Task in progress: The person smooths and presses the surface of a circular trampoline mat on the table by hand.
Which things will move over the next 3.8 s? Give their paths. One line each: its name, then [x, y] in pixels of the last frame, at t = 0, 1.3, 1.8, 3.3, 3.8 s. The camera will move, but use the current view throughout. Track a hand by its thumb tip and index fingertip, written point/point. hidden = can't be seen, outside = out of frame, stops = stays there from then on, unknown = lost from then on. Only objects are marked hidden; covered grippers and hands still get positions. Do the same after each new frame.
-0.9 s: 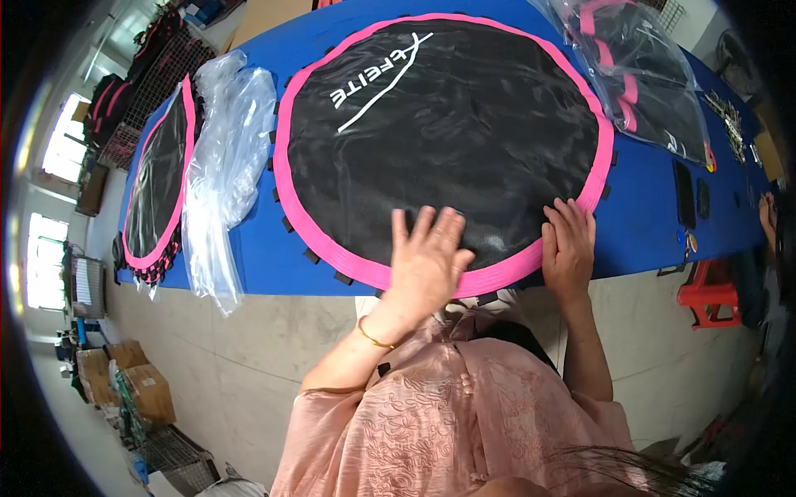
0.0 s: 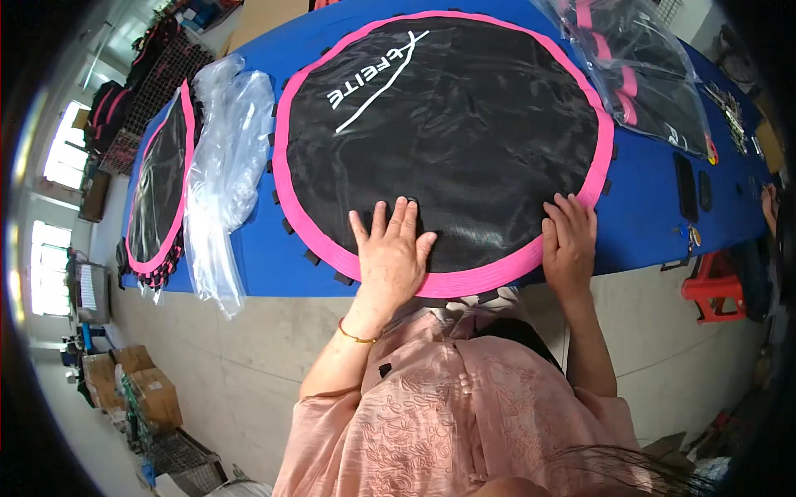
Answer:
left hand: [436, 237]/[415, 205] [431, 233]/[408, 202] [496, 267]/[484, 227] [416, 224]/[391, 196] [471, 261]/[457, 222]

